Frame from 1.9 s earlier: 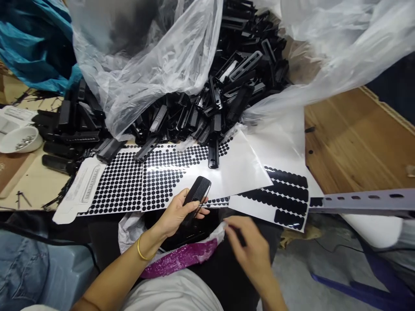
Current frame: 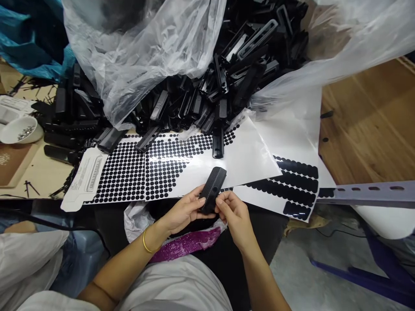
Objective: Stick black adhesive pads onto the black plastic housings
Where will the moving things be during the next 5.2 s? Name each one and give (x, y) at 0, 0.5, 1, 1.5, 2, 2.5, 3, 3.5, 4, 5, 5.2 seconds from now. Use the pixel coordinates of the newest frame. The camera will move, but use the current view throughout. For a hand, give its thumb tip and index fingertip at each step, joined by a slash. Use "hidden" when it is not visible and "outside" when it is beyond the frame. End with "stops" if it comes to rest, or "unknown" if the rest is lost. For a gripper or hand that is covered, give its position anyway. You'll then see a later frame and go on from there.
black ribbed plastic housing: (147, 138) (147, 138) (147, 138) (147, 138) (147, 138) (147, 138) (148, 136) (193, 185) (195, 187) (214, 194) (216, 196)
oval black adhesive pad: (213, 201) (212, 198) (209, 197) (206, 195) (204, 196) hidden hidden hidden hidden hidden hidden
oval black adhesive pad: hidden hidden hidden hidden hidden hidden hidden hidden hidden (278, 216) (230, 210)
left hand: (208, 198)/(214, 185) (206, 197)/(211, 184) (204, 195)/(210, 182) (209, 201)/(210, 182) (207, 202)/(208, 184) (166, 151)/(163, 141) (149, 143)/(143, 133) (194, 175)/(196, 182) (198, 178)/(196, 184) (216, 192)/(221, 184) (217, 195)/(221, 185)
right hand: (215, 196)/(218, 204) (214, 193)/(216, 201) (211, 193)/(212, 199) (209, 192)/(210, 199) (208, 194)/(209, 197) (201, 184)/(201, 188) (178, 175)/(176, 176) (200, 182)/(200, 187) (201, 185)/(202, 191) (278, 212)/(278, 216) (237, 210)/(240, 214)

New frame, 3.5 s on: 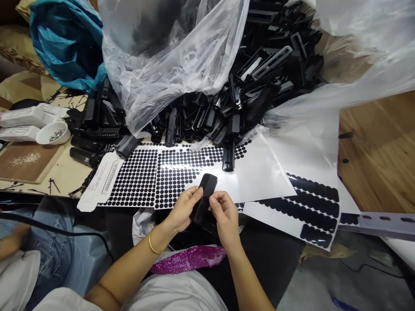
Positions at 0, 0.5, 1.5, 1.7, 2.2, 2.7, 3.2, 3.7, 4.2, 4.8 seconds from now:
black ribbed plastic housing: (204, 198) (206, 200) (225, 210) (227, 211) (222, 211) (219, 211) (219, 210) (217, 206) stops
oval black adhesive pad: hidden hidden (293, 241) (241, 228) (223, 222) (217, 221) (216, 220) (215, 218) (213, 217) hidden
left hand: (206, 188)/(207, 195) (210, 191)/(207, 197) (227, 207)/(232, 199) (228, 210)/(232, 200) (223, 211)/(227, 200) (222, 210)/(225, 199) (217, 226)/(224, 196) (218, 229)/(223, 191) (218, 225)/(221, 191) (220, 225)/(223, 192)
right hand: (211, 195)/(211, 200) (212, 199)/(213, 205) (293, 236)/(293, 240) (249, 229)/(252, 234) (225, 219)/(232, 222) (221, 219)/(229, 225) (221, 217)/(229, 224) (219, 215)/(228, 221) (218, 215)/(223, 220) (231, 210)/(236, 205)

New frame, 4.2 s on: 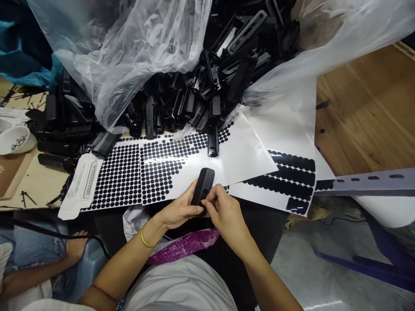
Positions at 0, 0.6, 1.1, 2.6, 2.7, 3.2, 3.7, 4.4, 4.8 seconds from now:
black ribbed plastic housing: (202, 191) (203, 191) (197, 202) hidden hidden hidden hidden hidden hidden
black slotted plastic housing: (213, 140) (213, 140) (213, 140) (186, 184) (186, 184) (189, 184) (203, 195) (211, 198) (208, 204)
oval black adhesive pad: hidden hidden hidden hidden hidden hidden hidden (282, 208) (226, 195)
left hand: (205, 210)/(207, 177) (206, 209)/(209, 176) (199, 205)/(205, 184) (185, 174)/(188, 177) (185, 174)/(188, 177) (187, 175)/(190, 175) (207, 182)/(209, 185) (215, 192)/(218, 188) (211, 195)/(215, 190)
right hand: (205, 200)/(210, 204) (217, 193)/(222, 187) (238, 189)/(242, 186) (187, 182)/(191, 188) (188, 182)/(192, 187) (189, 193)/(200, 199) (306, 207)/(317, 205) (288, 207)/(289, 210) (230, 195)/(235, 194)

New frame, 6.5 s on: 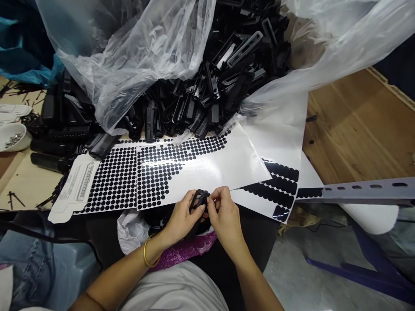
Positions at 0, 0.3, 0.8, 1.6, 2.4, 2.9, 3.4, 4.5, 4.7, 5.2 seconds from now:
black ribbed plastic housing: hidden hidden (138, 116) (174, 164) (192, 192) (202, 196) (206, 197) (202, 198) (202, 197) (200, 195)
round black adhesive pad: hidden hidden hidden (187, 191) (195, 192) hidden hidden hidden hidden hidden
oval black adhesive pad: hidden hidden hidden hidden hidden (280, 211) (259, 214) (204, 207) stops
left hand: (205, 204)/(205, 197) (201, 212)/(204, 202) (150, 132)/(145, 114) (174, 158)/(173, 166) (193, 185)/(192, 192) (202, 190)/(206, 191) (206, 197)/(211, 189) (201, 200)/(207, 187) (202, 208)/(208, 185) (207, 211)/(205, 182)
right hand: (210, 198)/(210, 199) (220, 193)/(221, 188) (183, 194)/(181, 197) (188, 188)/(189, 192) (198, 191)/(198, 195) (273, 207)/(277, 205) (260, 213)/(263, 215) (207, 203)/(212, 202) stops

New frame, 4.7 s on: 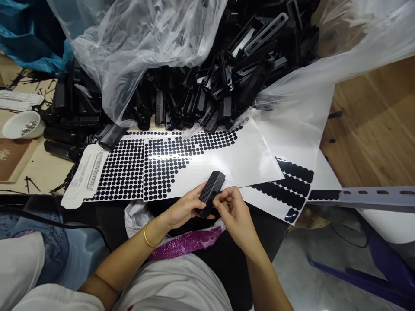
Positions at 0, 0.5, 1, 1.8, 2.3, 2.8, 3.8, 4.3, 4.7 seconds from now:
black ribbed plastic housing: hidden hidden hidden hidden hidden (178, 134) (198, 160) (207, 187) (205, 188)
black hollow plastic housing: hidden hidden hidden hidden hidden (176, 150) (176, 160) stops
round black adhesive pad: hidden hidden hidden hidden hidden (180, 182) (212, 180) (212, 187) (209, 189)
left hand: (211, 204)/(217, 182) (215, 207)/(213, 178) (214, 208)/(210, 182) (191, 159)/(193, 152) (178, 115)/(185, 100) (166, 150)/(177, 135) (197, 162)/(196, 171) (206, 183)/(206, 185) (205, 184)/(205, 185)
right hand: (215, 198)/(221, 200) (216, 200)/(219, 201) (215, 200)/(218, 202) (223, 194)/(227, 196) (216, 173)/(216, 175) (180, 184)/(180, 185) (216, 177)/(215, 182) (215, 184)/(214, 190) (212, 187)/(212, 193)

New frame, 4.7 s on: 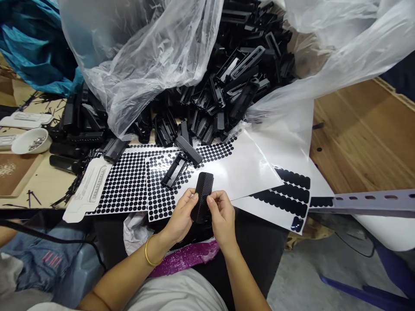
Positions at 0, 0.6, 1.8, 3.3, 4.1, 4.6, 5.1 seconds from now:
black ribbed plastic housing: (202, 197) (205, 198) (207, 202) (209, 204) (208, 204) (206, 202) (194, 216)
oval black adhesive pad: hidden hidden (290, 223) (210, 214) (209, 213) (207, 214) hidden
left hand: (202, 193)/(202, 194) (203, 193)/(204, 197) (206, 195)/(209, 198) (209, 208)/(213, 195) (207, 208)/(211, 195) (210, 216)/(212, 193) (195, 223)/(197, 212)
right hand: (209, 196)/(209, 202) (222, 200)/(222, 204) (294, 223)/(300, 225) (214, 211)/(220, 211) (213, 211)/(218, 211) (211, 212)/(212, 213) (216, 199)/(217, 193)

